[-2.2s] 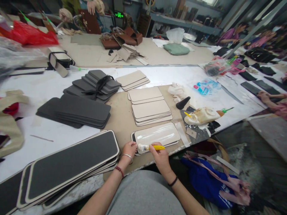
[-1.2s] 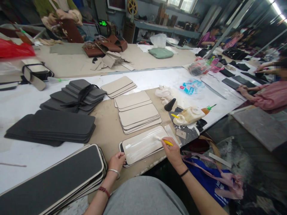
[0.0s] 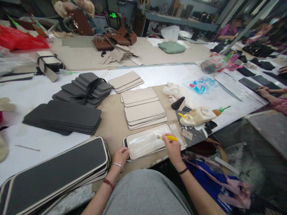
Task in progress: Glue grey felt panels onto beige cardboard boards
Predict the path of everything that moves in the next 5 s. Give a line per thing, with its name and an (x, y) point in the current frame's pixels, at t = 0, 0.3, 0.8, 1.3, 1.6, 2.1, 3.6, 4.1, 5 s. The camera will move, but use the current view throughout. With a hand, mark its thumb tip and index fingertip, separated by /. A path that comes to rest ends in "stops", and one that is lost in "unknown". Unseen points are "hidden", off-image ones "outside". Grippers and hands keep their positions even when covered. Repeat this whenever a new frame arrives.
yellow-handled glue brush: (167, 137) (159, 137) (176, 139) (159, 151) (164, 146) (157, 133) (96, 110) (118, 118) (172, 138)
beige cardboard board: (149, 142) (150, 142) (152, 141) (152, 141) (151, 141) (150, 141) (154, 131) stops
grey felt panel: (72, 115) (72, 115) (72, 115) (72, 115) (72, 115) (72, 115) (73, 116) (91, 127) (135, 153)
right hand: (162, 136)/(162, 137) (158, 136)/(157, 137) (172, 139)/(171, 140) (157, 150)/(156, 151) (159, 146)/(158, 146) (153, 132)/(153, 133) (93, 116)/(99, 114) unknown

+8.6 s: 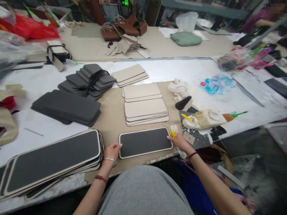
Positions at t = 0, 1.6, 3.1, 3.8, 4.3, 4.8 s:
yellow-handled glue brush: (174, 134) (174, 131) (168, 110) (198, 115) (202, 117) (194, 119)
beige cardboard board: (146, 108) (146, 108) (146, 110) (144, 114) (154, 108) (165, 123)
left hand: (123, 143)/(120, 148) (122, 143)/(121, 148) (126, 118)/(124, 119) (125, 120)/(124, 122) (144, 111)/(138, 109) (159, 127)/(151, 123)
right hand: (168, 136)/(171, 140) (171, 132)/(173, 134) (165, 112)/(169, 112) (192, 113)/(190, 117) (198, 117)/(198, 118) (192, 120)/(191, 121)

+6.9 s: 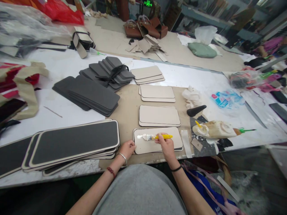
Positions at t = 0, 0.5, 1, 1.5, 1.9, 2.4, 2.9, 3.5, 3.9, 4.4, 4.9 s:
yellow-handled glue brush: (159, 137) (194, 139) (152, 154) (157, 150) (173, 145) (156, 136) (188, 143) (195, 145) (190, 146) (195, 147) (164, 135)
right hand: (159, 134)/(158, 135) (193, 136)/(191, 137) (152, 154)/(149, 152) (156, 149)/(155, 148) (174, 144)/(172, 144) (159, 134)/(158, 135) (184, 139)/(183, 140) (192, 142)/(191, 143) (188, 143)/(187, 143) (192, 143)/(191, 144) (163, 133)/(163, 134)

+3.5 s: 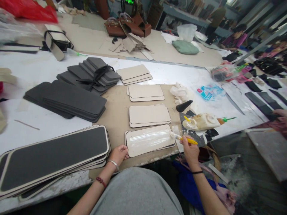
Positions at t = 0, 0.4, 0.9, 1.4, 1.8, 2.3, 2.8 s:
yellow-handled glue brush: (185, 139) (180, 141) (184, 141) (154, 134) (145, 141) (142, 151) (184, 142)
right hand: (182, 137)/(181, 138) (178, 139)/(177, 138) (181, 139)/(180, 139) (153, 132)/(153, 133) (144, 137)/(143, 138) (145, 148)/(145, 148) (182, 139)/(181, 139)

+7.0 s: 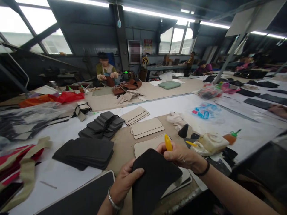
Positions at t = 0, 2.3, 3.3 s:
yellow-handled glue brush: (169, 144) (159, 143) (202, 181)
grey felt panel: (155, 177) (131, 146) (171, 198)
left hand: (143, 169)/(143, 167) (102, 141)/(100, 131) (152, 202)/(150, 201)
right hand: (162, 159)/(155, 159) (165, 138)/(157, 141) (195, 186)/(196, 188)

